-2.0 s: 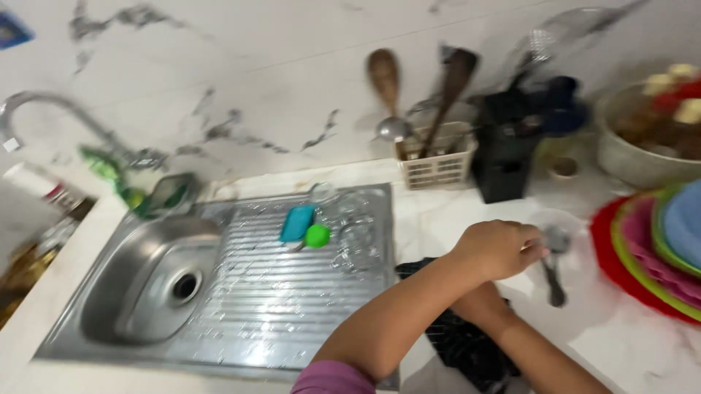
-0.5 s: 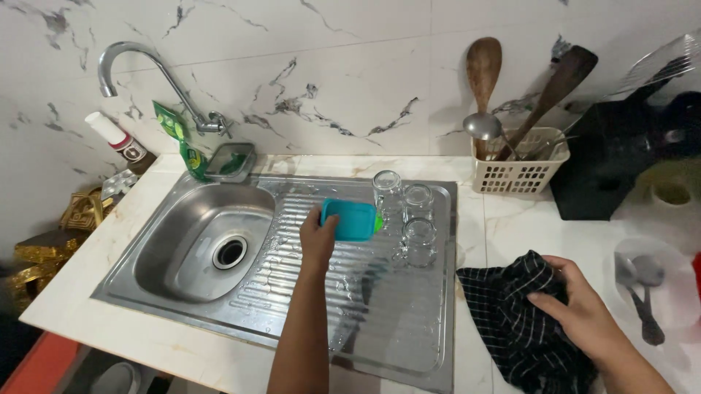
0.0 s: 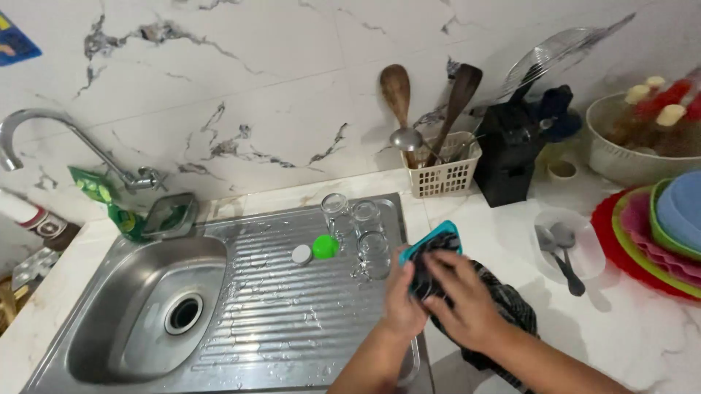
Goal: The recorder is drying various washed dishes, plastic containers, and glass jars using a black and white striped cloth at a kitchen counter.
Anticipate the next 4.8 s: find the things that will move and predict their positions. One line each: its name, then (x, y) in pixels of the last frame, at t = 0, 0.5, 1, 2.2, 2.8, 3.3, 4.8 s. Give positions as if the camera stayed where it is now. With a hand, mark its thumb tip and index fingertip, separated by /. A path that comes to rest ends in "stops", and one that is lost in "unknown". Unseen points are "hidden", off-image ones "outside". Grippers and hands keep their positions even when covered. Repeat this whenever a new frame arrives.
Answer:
teal rectangular plastic lid: (432, 243) (431, 241) (432, 240) (426, 260) (428, 258) (439, 259) (428, 258)
black and white striped cloth: (487, 306) (477, 292) (477, 305) (468, 300) (478, 296) (463, 303) (477, 304)
left hand: (404, 264)/(413, 245) (377, 260)/(403, 242) (400, 265)/(419, 233) (407, 274)/(423, 238) (415, 273)/(426, 238) (422, 277)/(430, 240) (368, 264)/(422, 232)
right hand: (430, 299)/(430, 257) (420, 296)/(407, 265) (432, 296)/(423, 261) (447, 280)/(439, 249) (442, 292)/(437, 259) (452, 295)/(448, 265) (429, 315)/(430, 269)

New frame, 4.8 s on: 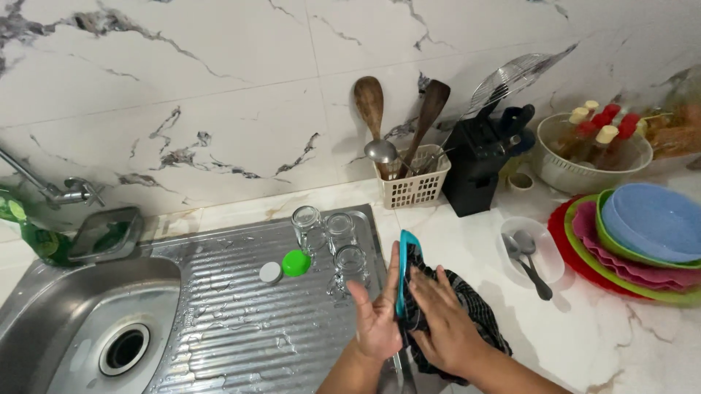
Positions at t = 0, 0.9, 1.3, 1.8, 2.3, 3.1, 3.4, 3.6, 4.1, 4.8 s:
teal rectangular plastic lid: (405, 271) (415, 289) (423, 297) (399, 334) (390, 338) (420, 321) (442, 269) (395, 322) (430, 296) (444, 297)
black and white striped cloth: (458, 315) (465, 308) (460, 310) (441, 337) (427, 320) (466, 337) (468, 334) (462, 328) (450, 358) (459, 340)
left hand: (347, 283)/(400, 245) (386, 301)/(408, 253) (378, 300)/(407, 255) (402, 322)/(435, 267) (397, 312)/(444, 274) (414, 308)/(463, 274) (383, 281)/(441, 260) (379, 286)/(443, 269) (401, 286)/(448, 274) (429, 286)/(444, 281)
right hand: (409, 331)/(410, 283) (419, 313)/(424, 282) (483, 277)/(476, 266) (431, 319)/(445, 264) (417, 311)/(428, 267) (489, 250)/(485, 230) (402, 313)/(402, 273) (398, 288)/(403, 251) (435, 298)/(460, 256) (493, 288)/(488, 278)

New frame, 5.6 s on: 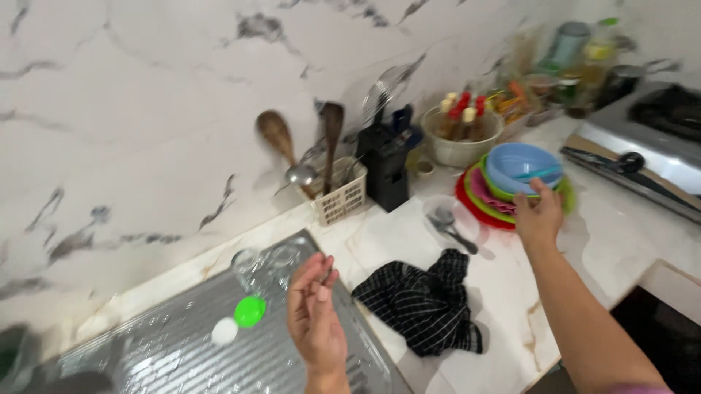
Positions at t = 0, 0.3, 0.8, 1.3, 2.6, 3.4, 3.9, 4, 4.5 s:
black and white striped cloth: (423, 305) (398, 325) (399, 328) (412, 313) (398, 319) (406, 314) (411, 307) (408, 313) (404, 307)
small white jar lid: (225, 331) (225, 331) (221, 333) (246, 316) (369, 294) (380, 291) (384, 293) (382, 296) (363, 290)
left hand: (325, 289)/(320, 268) (174, 338)/(133, 320) (232, 341)/(211, 327) (259, 324)/(244, 297) (377, 307)/(367, 271) (385, 307)/(377, 275) (386, 309)/(382, 276) (385, 311)/(382, 276) (373, 302)/(358, 278)
right hand: (516, 197)/(528, 183) (413, 285)/(412, 266) (408, 278)/(417, 262) (424, 285)/(430, 256) (389, 310)/(381, 292) (399, 301)/(392, 288) (400, 315)/(386, 298) (398, 317)/(390, 299) (395, 313)/(405, 299)

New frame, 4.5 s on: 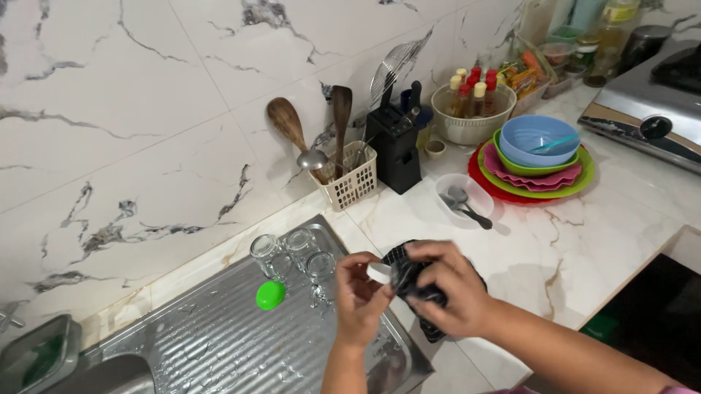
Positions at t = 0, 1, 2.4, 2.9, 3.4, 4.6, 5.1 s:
black and white striped cloth: (425, 287) (421, 297) (421, 303) (425, 300) (426, 290) (422, 290) (421, 290)
small white jar lid: (380, 273) (406, 267) (399, 277) (383, 274) (422, 220) hidden hidden
green jar lid: (271, 294) (271, 294) (271, 294) (271, 294) (271, 294) (271, 294) (255, 293)
left hand: (391, 283)/(374, 261) (407, 283)/(408, 287) (404, 295)/(395, 262) (377, 294)/(375, 257) (383, 295)/(357, 245) (291, 300)/(255, 289) (267, 300)/(242, 288)
right hand: (414, 293)/(423, 279) (418, 244)/(414, 238) (418, 277)/(405, 261) (422, 280)/(416, 267) (432, 244)/(436, 235) (435, 288)/(422, 264) (439, 273)/(432, 250)

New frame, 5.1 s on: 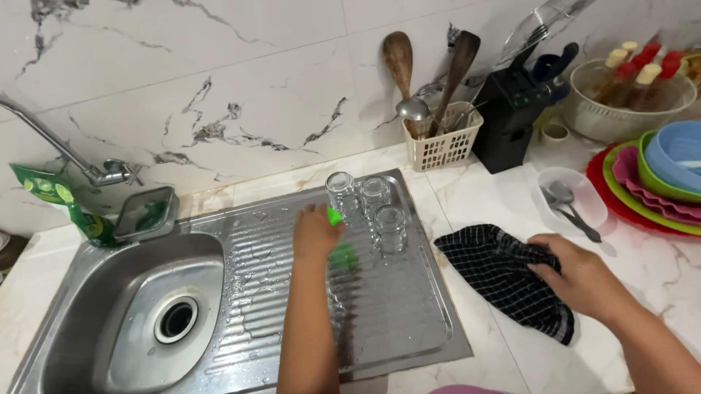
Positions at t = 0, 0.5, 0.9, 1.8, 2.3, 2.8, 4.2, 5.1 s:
black and white striped cloth: (507, 276) (521, 256) (531, 259) (522, 246) (527, 245) (522, 252) (507, 261) (516, 257)
green jar lid: (333, 217) (435, 252) (430, 268) (426, 257) (437, 256) (436, 258) (446, 246) (441, 250)
left hand: (343, 226)/(325, 208) (412, 244)/(428, 224) (420, 263)/(426, 242) (420, 268)/(425, 244) (430, 263)/(434, 240) (429, 265)/(431, 242) (424, 264)/(439, 256) (432, 267)/(435, 269)
right hand: (529, 268)/(530, 241) (464, 257)/(461, 239) (443, 272)/(434, 261) (431, 259)/(431, 252) (446, 257)/(444, 247) (445, 260)/(441, 248) (430, 277)/(430, 245) (449, 253)/(455, 232)

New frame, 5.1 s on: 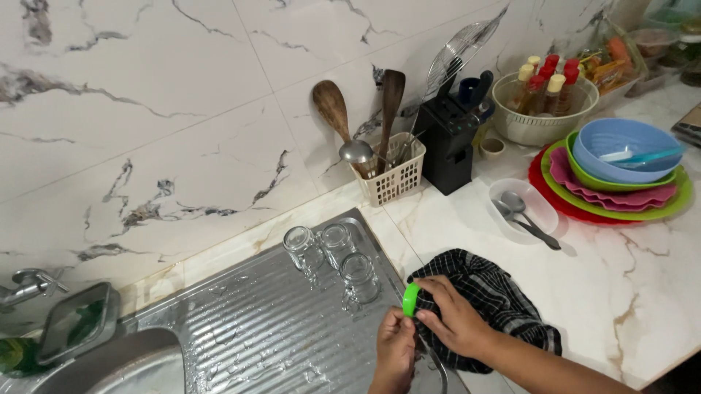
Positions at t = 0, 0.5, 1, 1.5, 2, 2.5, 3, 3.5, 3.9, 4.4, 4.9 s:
black and white striped cloth: (484, 301) (488, 299) (479, 315) (536, 271) (492, 279) (489, 287) (466, 288) (488, 297) (469, 297) (478, 300) (453, 284)
green jar lid: (411, 299) (414, 296) (446, 273) (639, 141) (630, 145) (620, 149) (610, 154) stops
clear glass jar mug: (358, 278) (358, 278) (358, 278) (358, 278) (358, 278) (354, 273) (389, 275) (389, 278) (380, 286) (390, 299) (398, 292)
left hand: (407, 317)/(410, 317) (411, 315)/(415, 315) (403, 313)/(408, 296) (407, 308)/(410, 291) (394, 311)/(382, 296) (362, 288)/(349, 295) (363, 296)/(378, 292) (380, 298)/(386, 260) (368, 301)/(375, 259) (367, 299)/(377, 262) (357, 304)/(370, 259)
right hand: (420, 302)/(420, 279) (418, 306)/(421, 272) (463, 287)/(460, 276) (632, 154)/(663, 141) (475, 310)/(463, 275) (512, 301)/(510, 277) (464, 289)/(464, 266) (408, 277)/(395, 243) (393, 301)/(381, 261) (401, 317)/(382, 283) (422, 290)/(407, 244)

